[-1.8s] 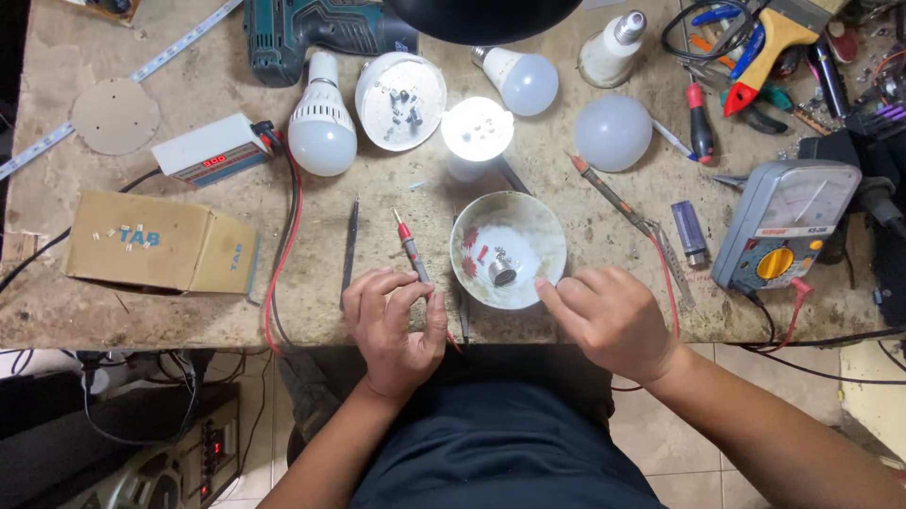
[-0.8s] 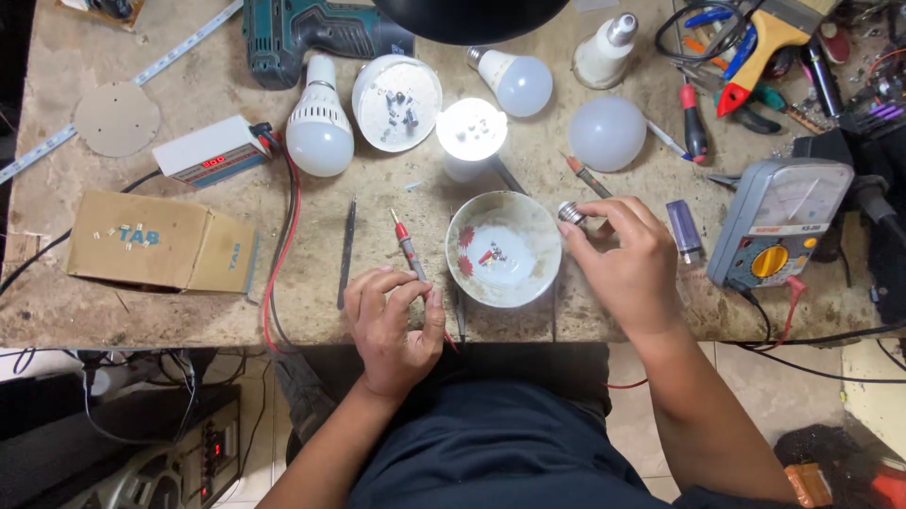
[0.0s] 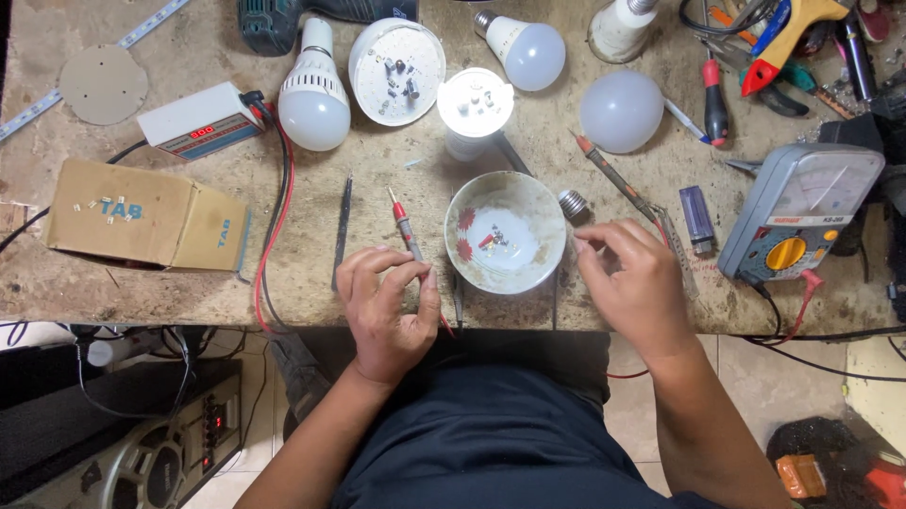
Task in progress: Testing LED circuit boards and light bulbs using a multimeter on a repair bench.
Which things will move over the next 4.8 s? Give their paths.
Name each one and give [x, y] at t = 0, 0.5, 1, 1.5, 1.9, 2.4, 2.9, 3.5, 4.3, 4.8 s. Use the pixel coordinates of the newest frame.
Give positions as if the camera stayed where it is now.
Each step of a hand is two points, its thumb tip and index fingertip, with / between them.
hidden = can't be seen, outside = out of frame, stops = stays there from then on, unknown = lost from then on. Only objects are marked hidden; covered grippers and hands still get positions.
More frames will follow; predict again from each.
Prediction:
gray test probe with red tip: [408, 235] [411, 244] [413, 244] [400, 249] [402, 250] [402, 260] [385, 263] [383, 266] [381, 266] [353, 272]
gray test probe with black tip: [514, 158] [514, 158] [514, 158] [544, 173] [641, 162] [638, 237] [568, 272] [573, 260] [563, 264] [579, 255]
left hand: [429, 272]/[427, 267] [410, 268]/[424, 254] [410, 262]/[422, 258] [402, 272]/[413, 257] [404, 273]/[412, 256] [409, 276]/[413, 263] [399, 267]/[397, 248] [399, 268]/[397, 247] [397, 269]/[395, 250] [375, 256]/[369, 258]
right hand: [582, 245]/[574, 240] [577, 271]/[575, 271] [591, 216]/[581, 203] [551, 182]/[558, 174] [648, 181]/[644, 176] [622, 238]/[627, 212] [548, 270]/[540, 265] [561, 253]/[553, 248] [551, 257]/[545, 253] [572, 251]/[573, 236]

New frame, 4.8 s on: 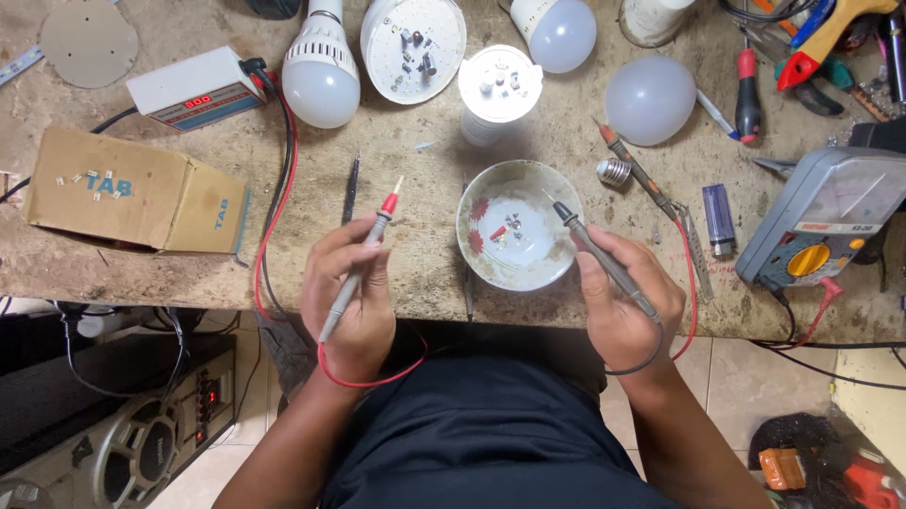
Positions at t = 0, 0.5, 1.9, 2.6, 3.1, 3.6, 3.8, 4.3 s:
gray test probe with red tip: [360, 266] [447, 279] [464, 274] stops
gray test probe with black tip: [606, 260] [592, 292] [582, 290] stops
left hand: [384, 248]/[376, 250] [485, 272]/[481, 254] [495, 266]/[494, 257] stops
right hand: [592, 252]/[595, 236] [560, 271]/[558, 268] [548, 273]/[551, 266] stops

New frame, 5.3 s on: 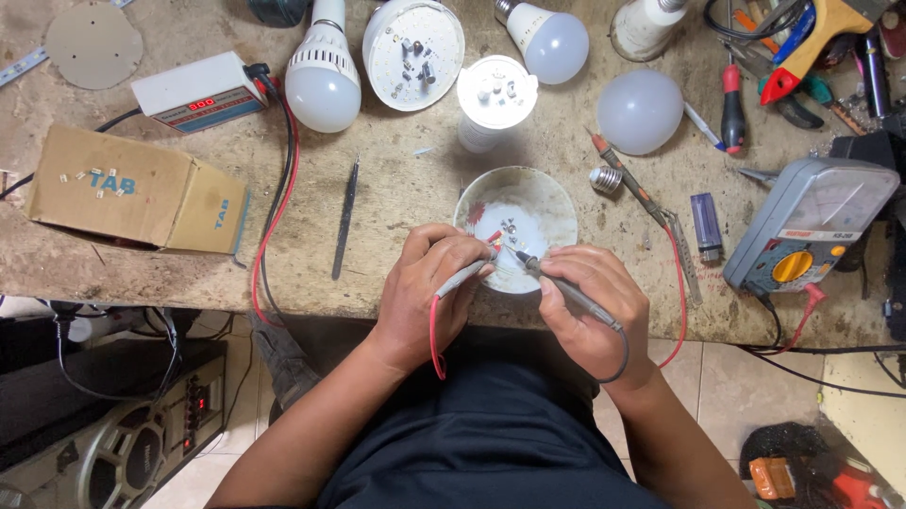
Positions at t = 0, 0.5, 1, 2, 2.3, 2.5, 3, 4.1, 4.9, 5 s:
gray test probe with red tip: [464, 273] [461, 273] [460, 272] [463, 271] [463, 271] [464, 271] [465, 271] [465, 266] [520, 355] [517, 352]
gray test probe with black tip: [571, 291] [571, 291] [567, 289] [567, 288] [569, 291] [568, 291] [570, 288] [564, 300] [540, 318] [540, 318]
left hand: [491, 266]/[490, 257] [488, 267]/[487, 258] [487, 264]/[486, 254] [488, 265]/[486, 256] [489, 263]/[487, 253] [489, 264]/[488, 255] [492, 262]/[490, 252] [491, 260]/[492, 243] [526, 328]/[547, 292] [525, 324]/[545, 289]
right hand: [540, 278]/[542, 268] [541, 277]/[543, 267] [537, 275]/[541, 266] [536, 276]/[541, 267] [538, 276]/[542, 267] [537, 276]/[541, 267] [542, 276]/[544, 266] [535, 288]/[541, 274] [543, 330]/[544, 303] [537, 323]/[541, 299]

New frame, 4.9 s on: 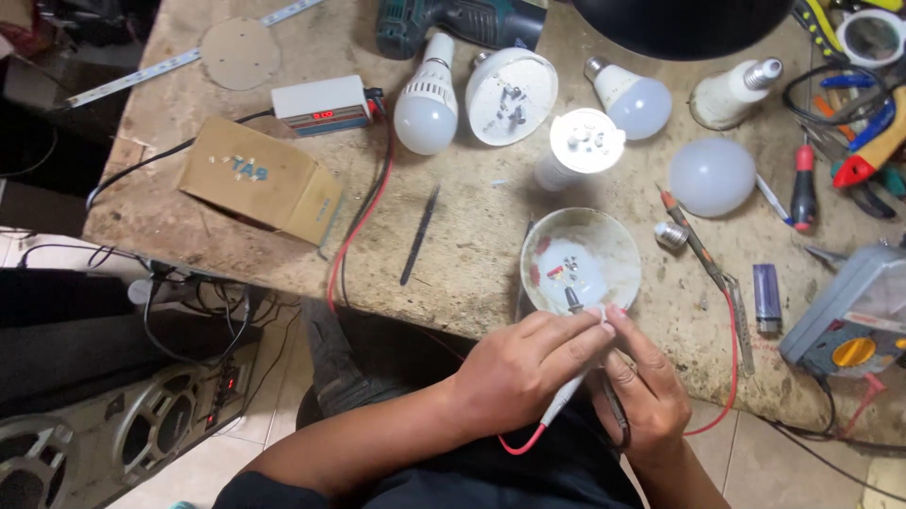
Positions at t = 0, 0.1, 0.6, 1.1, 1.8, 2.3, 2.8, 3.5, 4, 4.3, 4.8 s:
gray test probe with red tip: [572, 385] [569, 382] [619, 397] [666, 327] [643, 316] stops
gray test probe with black tip: [595, 353] [594, 353] [568, 325] [529, 296] [543, 293] [545, 295] [545, 296] [545, 295] [547, 292] stops
left hand: [581, 360]/[608, 329] [579, 356]/[605, 326] [559, 325]/[572, 306] [556, 293]/[555, 278] [567, 292]/[563, 280] stops
right hand: [595, 366]/[599, 341] [591, 357]/[598, 335] [622, 372]/[657, 388] [626, 304]/[633, 297] [604, 292]/[608, 285] stops

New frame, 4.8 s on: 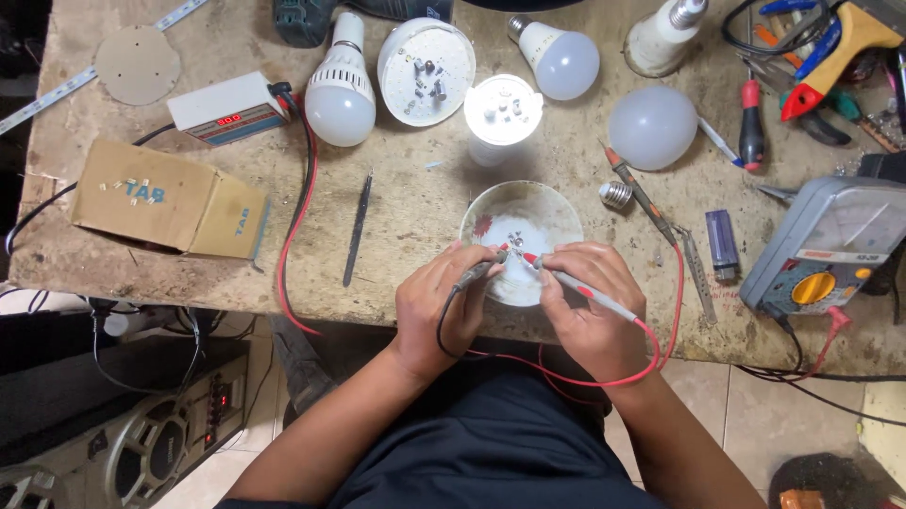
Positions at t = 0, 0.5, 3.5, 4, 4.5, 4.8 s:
gray test probe with red tip: [580, 288] [585, 288] hidden hidden hidden [752, 270]
gray test probe with black tip: [477, 271] [477, 270] hidden hidden hidden [706, 243]
left hand: [504, 267]/[499, 258] [506, 266]/[498, 256] outside [476, 371]/[476, 360] [429, 342]/[420, 337] [406, 335]/[400, 331]
right hand: [543, 268]/[544, 262] [546, 270]/[548, 261] [848, 317]/[876, 333] unknown

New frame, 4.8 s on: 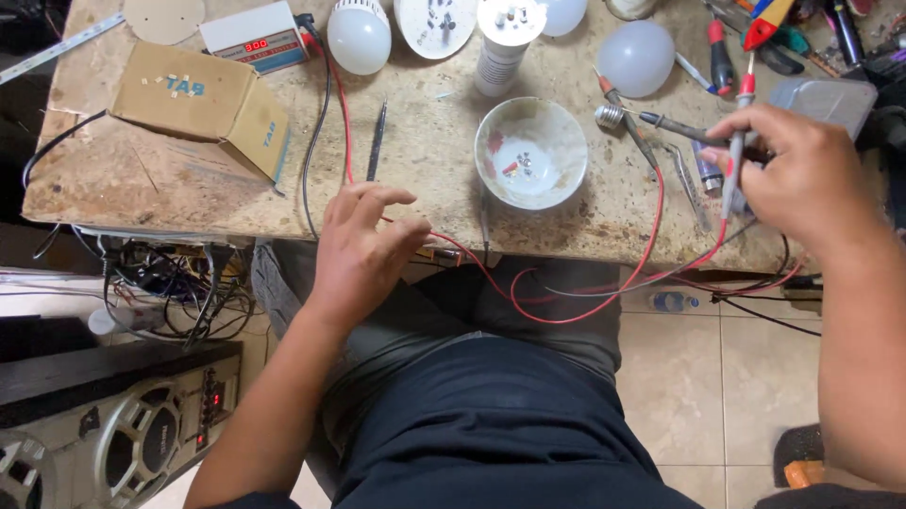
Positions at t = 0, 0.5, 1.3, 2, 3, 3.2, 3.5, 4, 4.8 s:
gray test probe with red tip: [736, 148] outside hidden hidden hidden [866, 247] [691, 263] [639, 254] [640, 222]
gray test probe with black tip: [694, 133] [847, 230] [707, 426] hidden hidden hidden hidden hidden hidden
gray test probe with black tip: [486, 209] [486, 209] [486, 209] [486, 209] [486, 209] [486, 209] [486, 209] [486, 209] [439, 181]
left hand: [428, 230]/[423, 227] [419, 235]/[414, 234] [423, 244]/[412, 240] [426, 243]/[419, 243] [395, 240]/[391, 235] [400, 258]/[387, 248] [435, 266]/[425, 250] [503, 248]/[478, 224] [445, 210]/[440, 183]
right hand: [709, 158]/[712, 138] [856, 279]/[892, 256] [703, 427]/[711, 424] [552, 351]/[548, 335] unknown

